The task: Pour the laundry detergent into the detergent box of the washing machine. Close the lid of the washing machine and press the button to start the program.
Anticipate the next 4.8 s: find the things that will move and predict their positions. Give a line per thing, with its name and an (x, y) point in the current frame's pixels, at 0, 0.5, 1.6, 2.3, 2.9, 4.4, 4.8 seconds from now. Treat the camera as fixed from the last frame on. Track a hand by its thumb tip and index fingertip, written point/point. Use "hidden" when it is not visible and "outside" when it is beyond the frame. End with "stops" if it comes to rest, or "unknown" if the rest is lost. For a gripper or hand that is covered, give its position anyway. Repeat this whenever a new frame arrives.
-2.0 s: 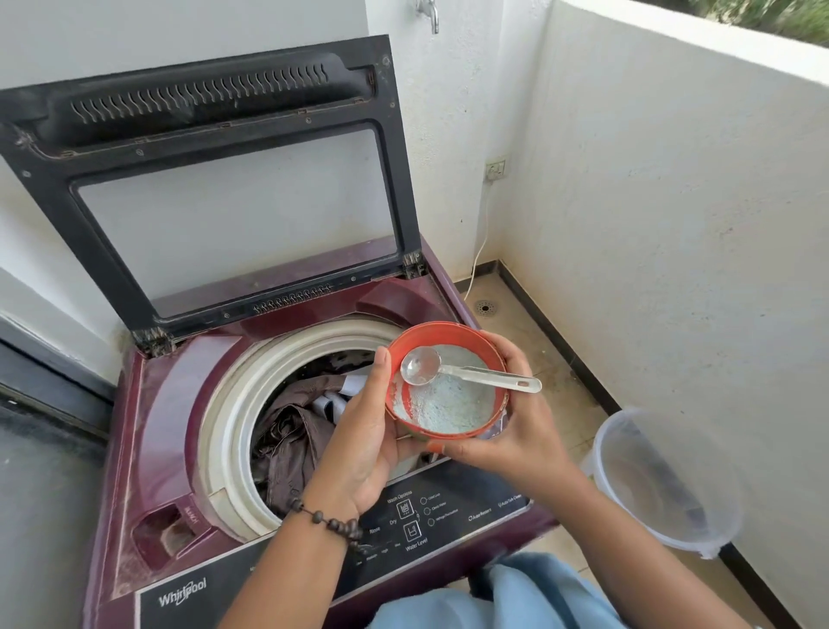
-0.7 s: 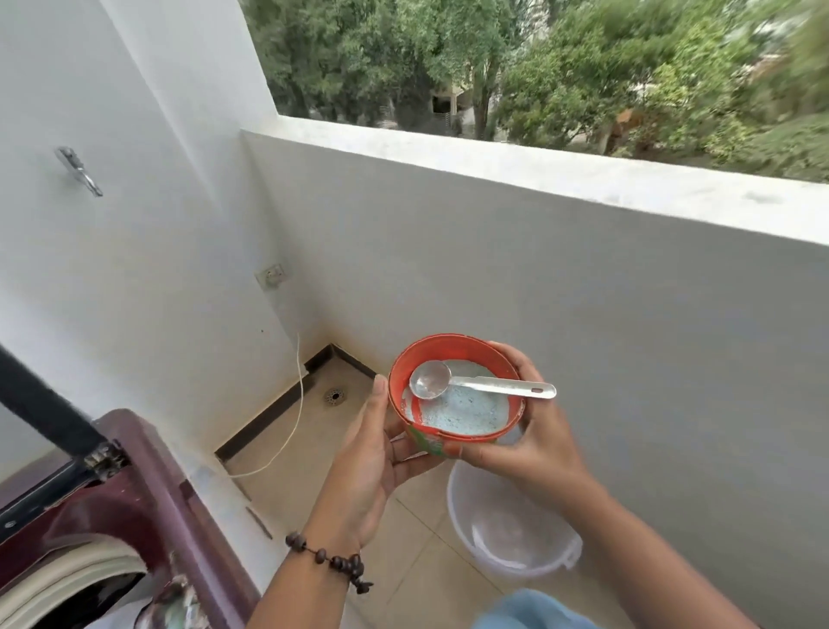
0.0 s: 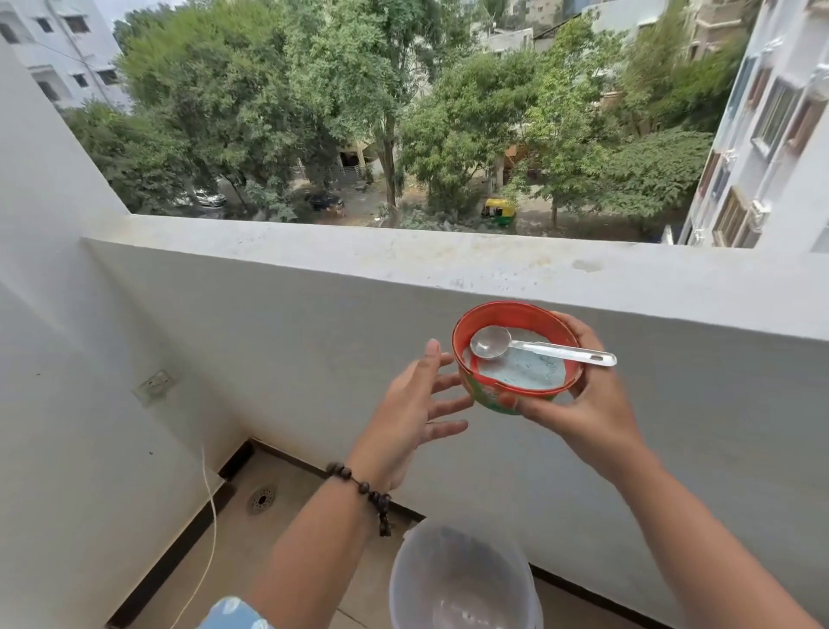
red detergent tub: (517, 355) (539, 277) (529, 260) (529, 260) (529, 260) hidden hidden
metal measuring spoon: (535, 348) (554, 265) (535, 259) (535, 259) (535, 259) hidden hidden
left hand: (438, 340)/(461, 355) (497, 246)/(512, 262) (485, 249)/(485, 256) (424, 309)/(364, 238) (196, 413)/(113, 344) unknown
right hand: (505, 403)/(540, 314) (524, 300)/(561, 229) (536, 277)/(597, 192) (426, 307)/(447, 228) (217, 397)/(212, 306) unknown

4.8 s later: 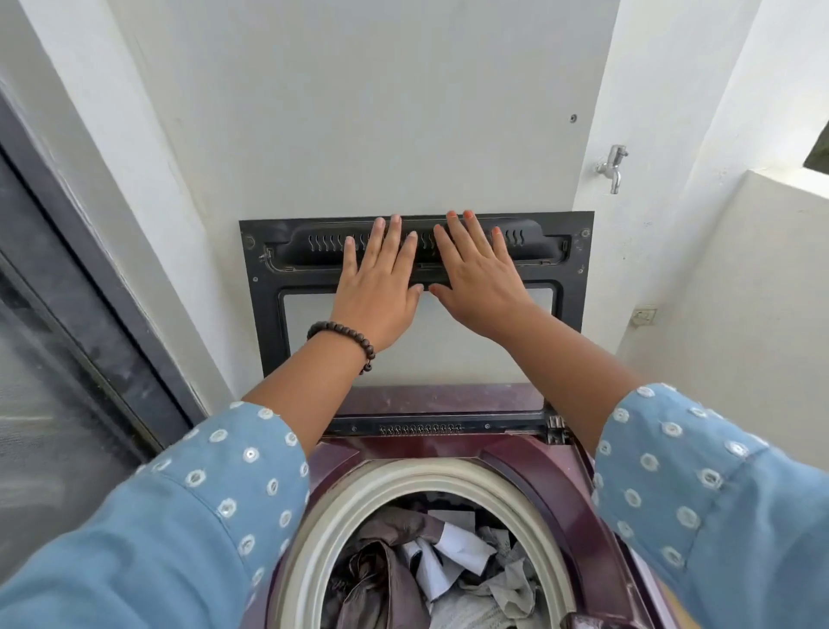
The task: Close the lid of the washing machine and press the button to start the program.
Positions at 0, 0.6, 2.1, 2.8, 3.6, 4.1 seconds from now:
maroon washing machine lid with glass window: (417, 327) (415, 332) (419, 419) (423, 516) (427, 538) (431, 547)
left hand: (418, 277)/(406, 227) (408, 262)/(409, 214) (429, 512)/(403, 438) outside outside outside
right hand: (430, 281)/(442, 222) (433, 254)/(438, 212) (451, 512)/(482, 465) outside outside outside

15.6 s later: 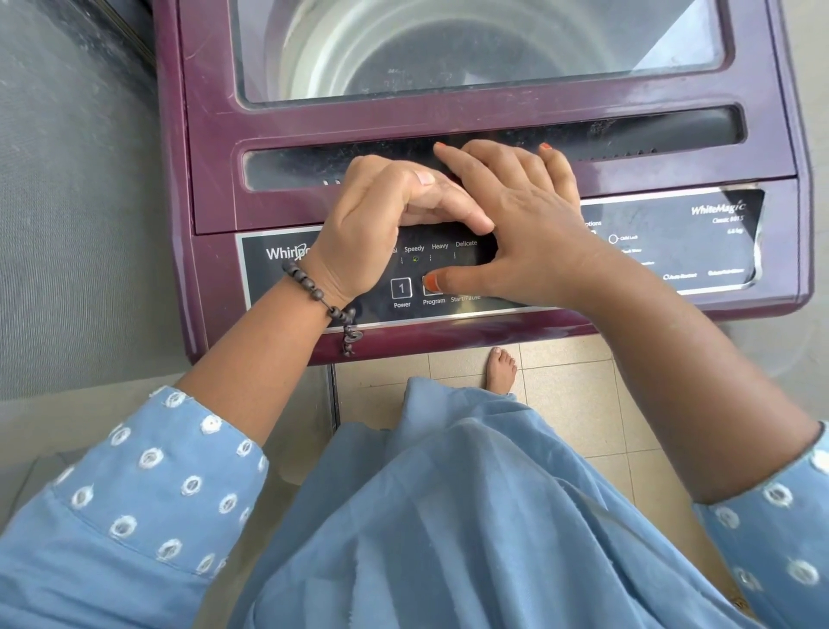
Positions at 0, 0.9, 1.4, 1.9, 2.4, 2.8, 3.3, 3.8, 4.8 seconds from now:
left hand: (417, 185)/(493, 202) (427, 179)/(505, 203) (534, 163)/(611, 183) (578, 157)/(647, 175) (595, 152)/(653, 194) (598, 144)/(661, 186) (593, 152)/(658, 188) (597, 153)/(653, 198) (600, 160)/(647, 210)
right hand: (426, 279)/(439, 144) (459, 266)/(467, 131) (568, 231)/(554, 142) (582, 239)/(557, 155) (577, 236)/(552, 160) (573, 236)/(550, 164) (570, 236)/(548, 165) (585, 240)/(551, 174) (595, 240)/(546, 181)

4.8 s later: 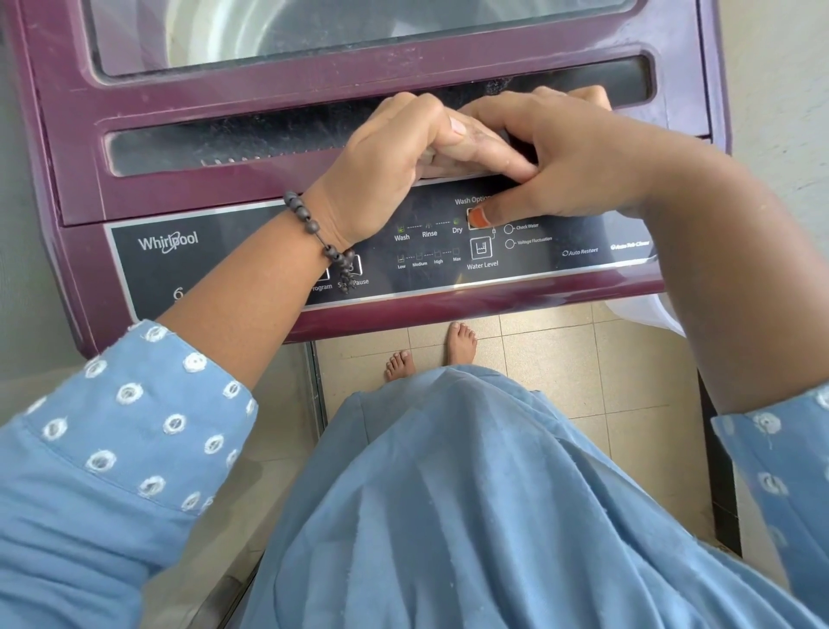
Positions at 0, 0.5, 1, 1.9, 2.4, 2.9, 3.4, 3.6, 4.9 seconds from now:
left hand: (459, 131)/(524, 185) (431, 133)/(519, 161) (313, 165)/(402, 174) (315, 172)/(389, 178) (314, 174)/(387, 178) (305, 172)/(385, 171) (310, 170)/(387, 180) (303, 164)/(393, 193) (301, 148)/(385, 165)
right hand: (471, 220)/(435, 152) (452, 216)/(439, 142) (343, 263)/(328, 107) (339, 274)/(310, 131) (336, 269)/(308, 120) (336, 267)/(313, 116) (335, 269)/(306, 129) (334, 278)/(301, 132) (324, 212)/(317, 133)

